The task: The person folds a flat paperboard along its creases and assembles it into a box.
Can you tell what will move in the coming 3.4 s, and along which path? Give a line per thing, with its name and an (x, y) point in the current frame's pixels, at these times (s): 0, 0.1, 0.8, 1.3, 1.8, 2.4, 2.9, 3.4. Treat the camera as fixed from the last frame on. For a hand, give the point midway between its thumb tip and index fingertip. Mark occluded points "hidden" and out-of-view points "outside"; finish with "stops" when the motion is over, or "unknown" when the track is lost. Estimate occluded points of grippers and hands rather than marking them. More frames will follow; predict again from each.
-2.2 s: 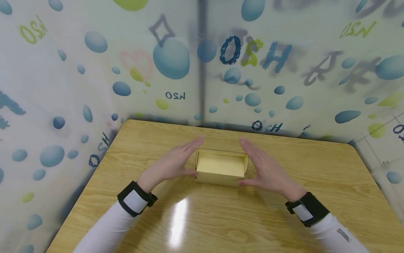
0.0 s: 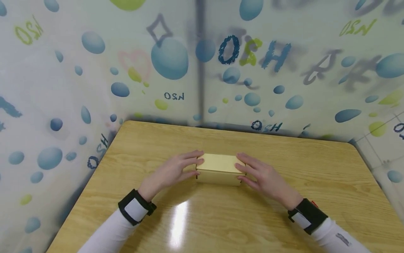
tan cardboard box: (220, 169) (220, 169) (220, 169) (221, 168) (221, 166) (222, 160) (222, 163) (221, 163)
left hand: (207, 168) (207, 168) (209, 166) (206, 157) (210, 160) (210, 159) (212, 167) (211, 171)
right hand: (241, 172) (241, 172) (240, 170) (244, 161) (242, 163) (243, 164) (241, 172) (242, 177)

